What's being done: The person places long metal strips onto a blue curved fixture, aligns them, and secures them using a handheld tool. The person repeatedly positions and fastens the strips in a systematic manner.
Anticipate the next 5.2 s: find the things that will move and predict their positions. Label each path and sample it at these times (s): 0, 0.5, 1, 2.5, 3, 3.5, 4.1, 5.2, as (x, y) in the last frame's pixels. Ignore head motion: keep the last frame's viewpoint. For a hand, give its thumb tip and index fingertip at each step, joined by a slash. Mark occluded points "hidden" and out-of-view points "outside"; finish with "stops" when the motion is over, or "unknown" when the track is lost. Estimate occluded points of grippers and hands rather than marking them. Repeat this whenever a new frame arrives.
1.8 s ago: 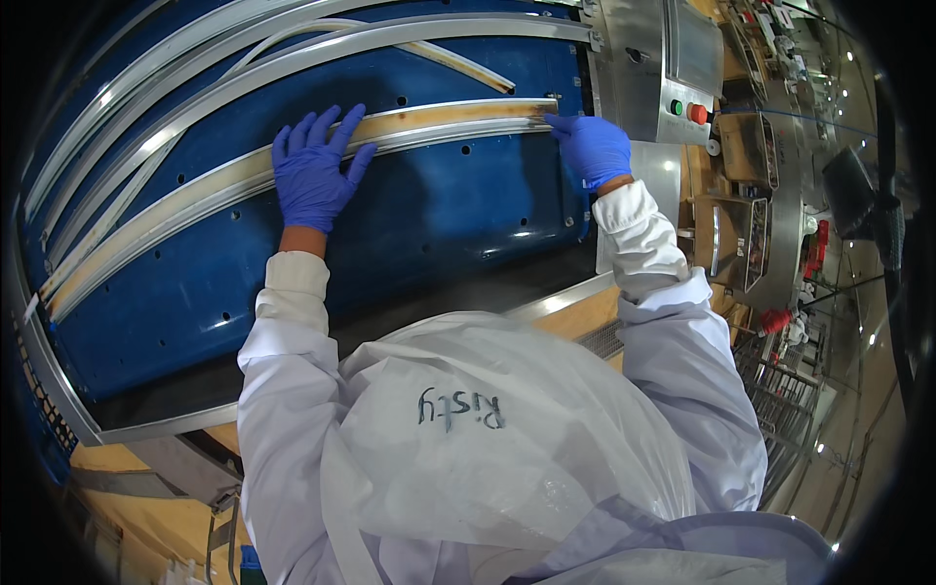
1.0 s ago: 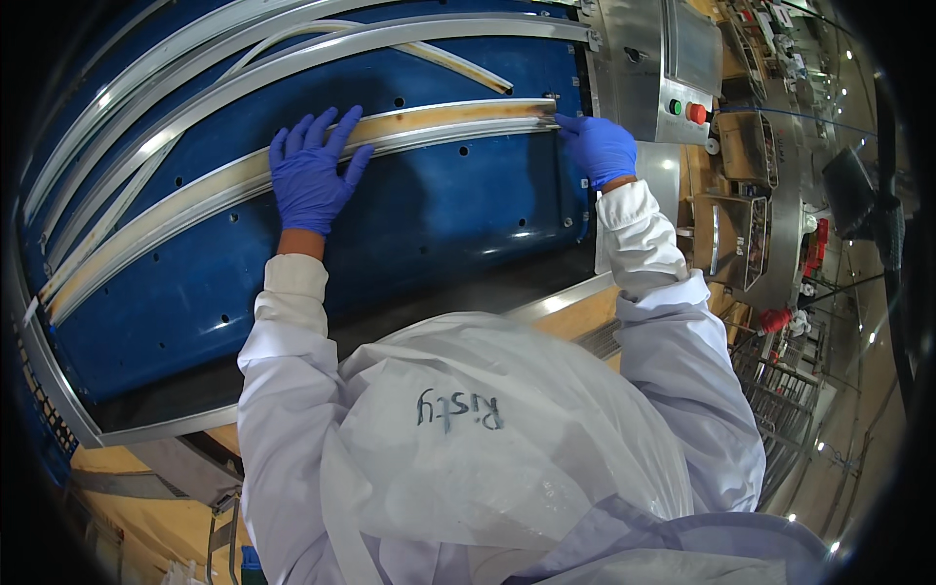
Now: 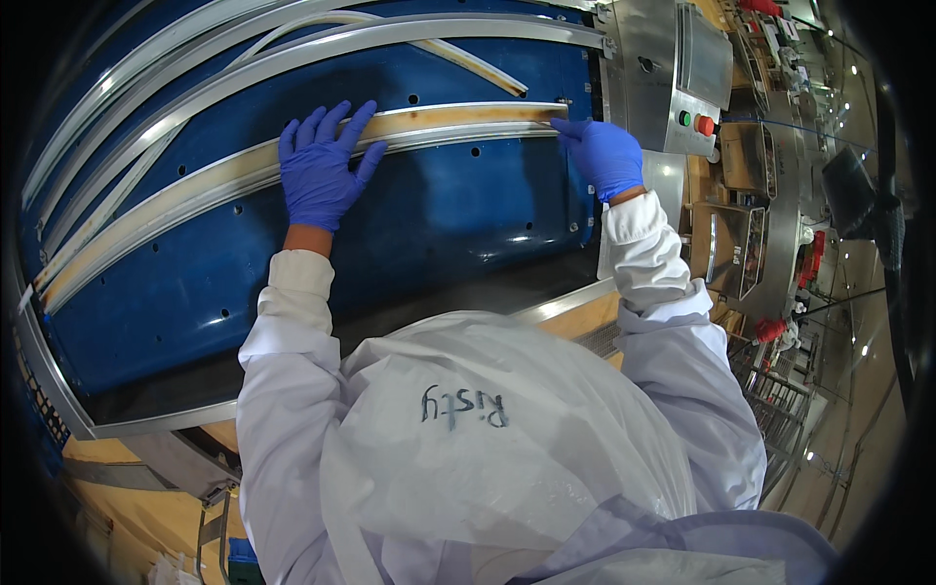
small metal hand tool: (544, 121) (522, 123) (567, 128) (581, 132) (576, 129) (498, 74) hidden (417, 53)
stained cream flexible strip: (249, 53) (249, 53) (249, 53) (249, 53) (249, 53) (247, 60) (282, 97) outside
right hand: (562, 135)/(556, 122) (540, 136)/(534, 123) (578, 139)/(574, 126) (589, 138)/(587, 129) (583, 135)/(582, 126) (480, 89)/(501, 72) (638, 34)/(611, 32) (426, 64)/(437, 53)

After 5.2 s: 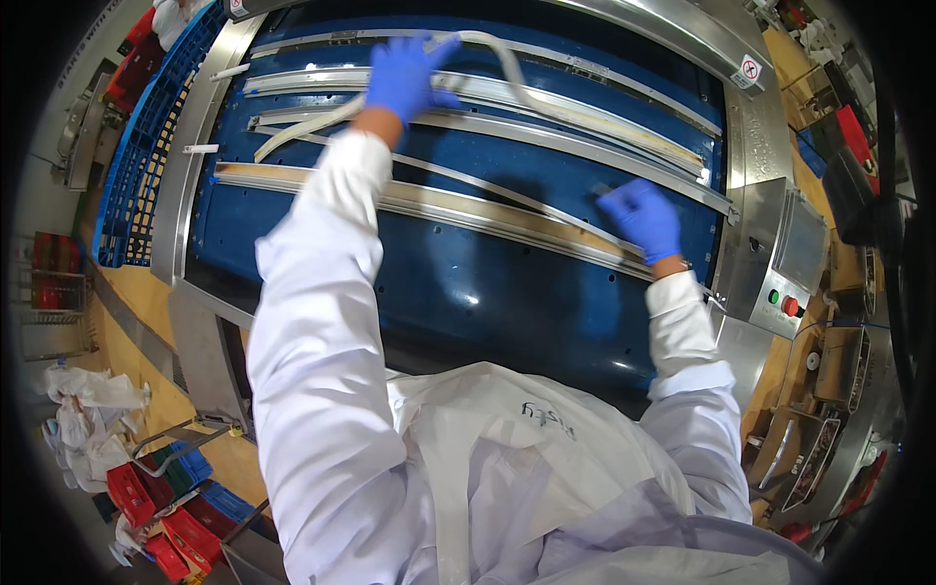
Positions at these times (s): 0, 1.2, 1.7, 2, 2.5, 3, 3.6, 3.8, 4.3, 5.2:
small metal hand tool: (603, 190) (378, 349) (404, 334) (429, 319) (524, 345) (519, 279) hidden hidden hidden (275, 195)
stained cream flexible strip: (461, 37) (488, 65) stops
long flat metal strip: (475, 181) (195, 318) (288, 305) (353, 297) (458, 283) (363, 234) (329, 226) (329, 226) (329, 226) (315, 219)
left hand: (450, 90)/(456, 37) (195, 316)/(211, 268) unknown
right hand: (606, 201)/(615, 196) (389, 376)/(393, 350) (338, 334)/(305, 318) (428, 324)/(436, 323) (507, 345)/(527, 346) (518, 291)/(529, 284) (267, 173)/(271, 166) (263, 169)/(267, 166) (268, 161)/(271, 159) (270, 215)/(283, 196)

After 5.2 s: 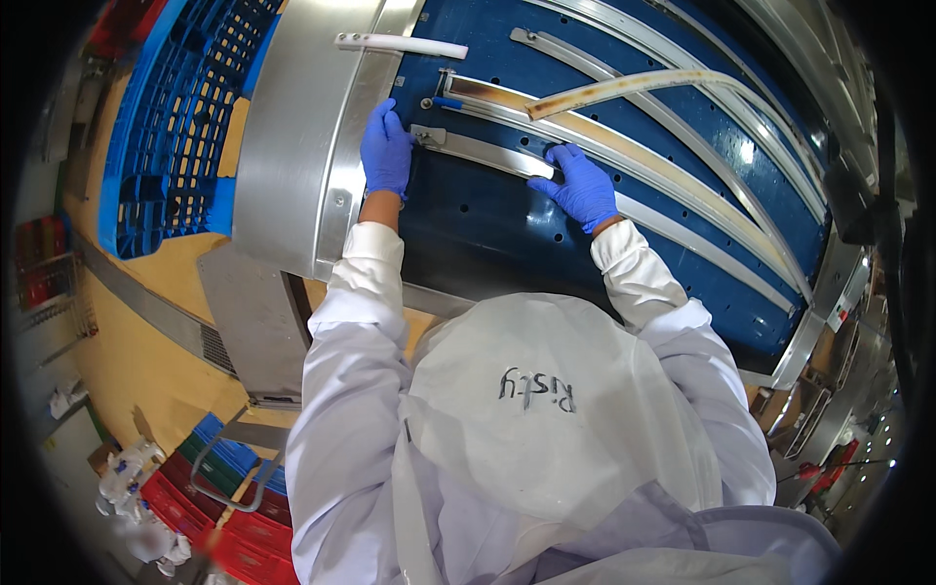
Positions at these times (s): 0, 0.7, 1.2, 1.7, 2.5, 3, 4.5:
small metal hand tool: (538, 156) (553, 181) (540, 180) (534, 177) stops
long flat metal strip: (643, 216) (636, 224) (635, 222) (633, 220) (622, 218) (621, 214) (619, 210)
left hand: (403, 119)/(401, 106) (420, 165)/(401, 133) (424, 162)/(432, 127) (425, 134)/(415, 131) (408, 129)/(400, 129) (425, 146)/(409, 123) (404, 135)/(423, 124)
right hand: (532, 184)/(551, 160) (555, 204)/(570, 184) (540, 200)/(555, 179) (537, 196)/(554, 180) (532, 194)/(550, 179) stops

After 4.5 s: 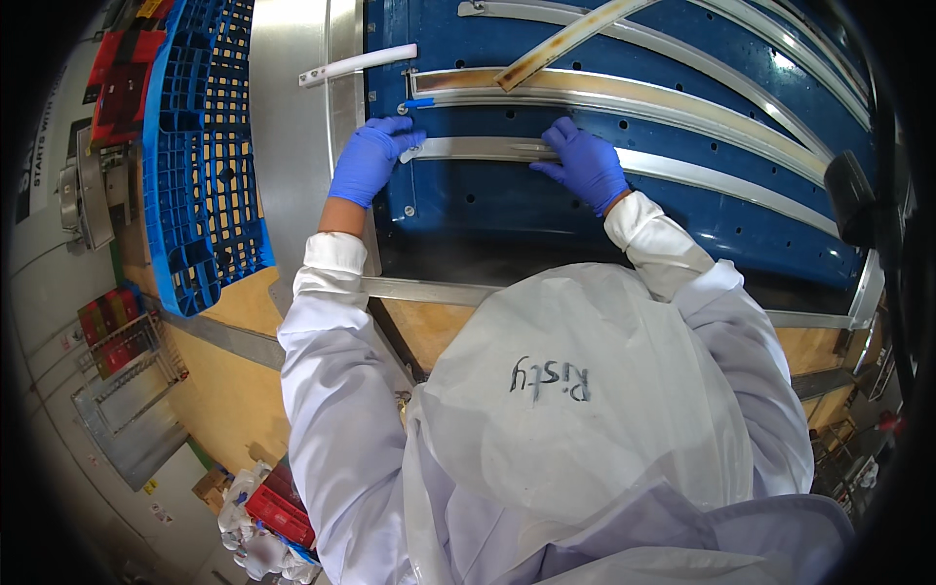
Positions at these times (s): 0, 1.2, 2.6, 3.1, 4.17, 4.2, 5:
small metal hand tool: (532, 146) hidden (834, 251) (837, 242) (841, 229) stops
long flat metal strip: (636, 161) (680, 169) (795, 208) (792, 211) (791, 208) (790, 207) (780, 202)
left hand: (400, 143)/(413, 127) (416, 174)/(413, 141) (838, 244)/(849, 222) (837, 245)/(844, 227) (848, 243)/(858, 217) (847, 243)/(859, 218) (842, 239)/(844, 219)
right hand: (537, 165)/(552, 141) (602, 172)/(612, 162) (838, 250)/(842, 249) (838, 249)/(843, 246) (839, 237)/(848, 222) stops

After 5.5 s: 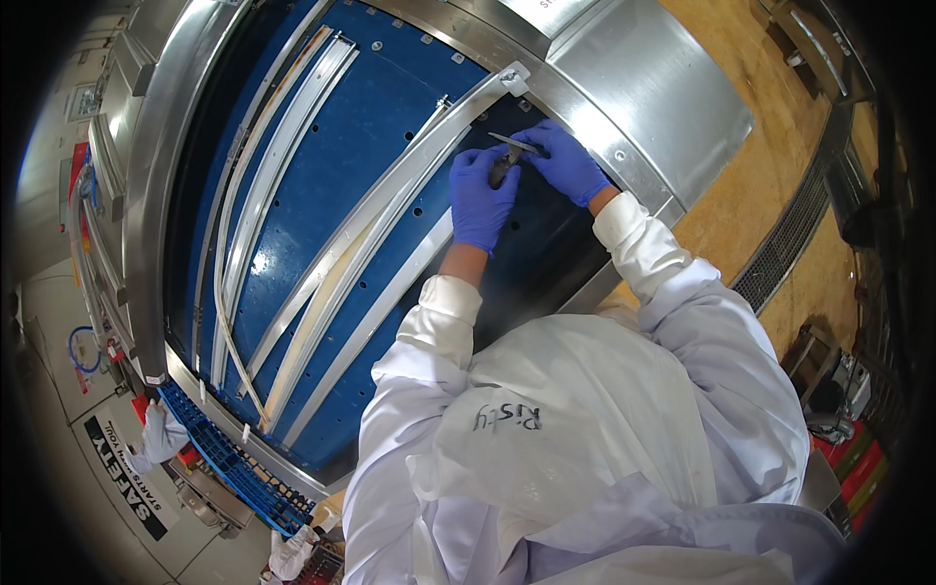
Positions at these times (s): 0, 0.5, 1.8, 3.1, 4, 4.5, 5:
small metal hand tool: (513, 142) (512, 141) (515, 145) hidden hidden hidden (301, 250)
long flat metal strip: (386, 303) (383, 306) (385, 307) (366, 341) stops
long flat metal strip: (358, 219) (358, 219) (358, 219) (301, 273) (152, 293) (167, 338) (285, 296)
left hand: (516, 177)/(498, 146) (503, 166)/(492, 148) (512, 161)/(500, 154) (264, 384)/(271, 371) (233, 406)/(223, 387) (224, 430)/(208, 430) (243, 358)/(248, 363)
right hand: (526, 154)/(516, 137) (522, 153)/(513, 136) (531, 153)/(522, 143) (299, 289)/(290, 270) (154, 375)/(160, 355) (50, 363)/(55, 345) (297, 259)/(310, 265)

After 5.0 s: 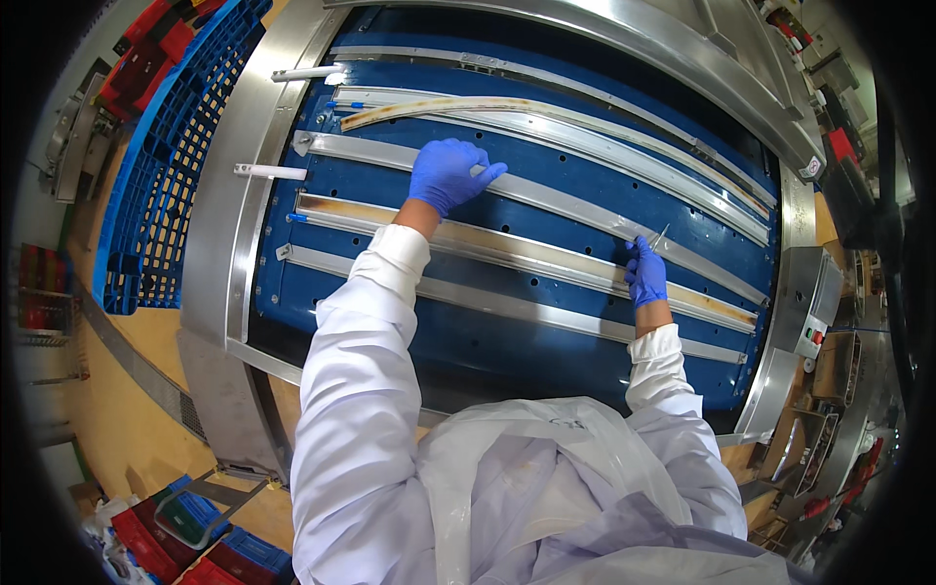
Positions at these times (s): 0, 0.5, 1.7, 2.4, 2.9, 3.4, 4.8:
small metal hand tool: (658, 238) (632, 211) (480, 192) (327, 170) (333, 150) (392, 140) (389, 174)
long flat metal strip: (548, 199) (558, 205) (513, 200) (494, 193) (493, 176) (489, 174) (495, 179)
left hand: (502, 168)/(478, 171) (398, 178)/(390, 166) (330, 184)/(334, 166) (312, 152)/(316, 139) (318, 134)/(324, 143) (316, 141)/(314, 134) (311, 152)/(314, 138)
right hand: (642, 231)/(631, 242) (622, 220)/(611, 231) (474, 203)/(491, 197) (332, 182)/(340, 166) (332, 158)/(338, 146) (390, 167)/(395, 133) (399, 174)/(408, 168)

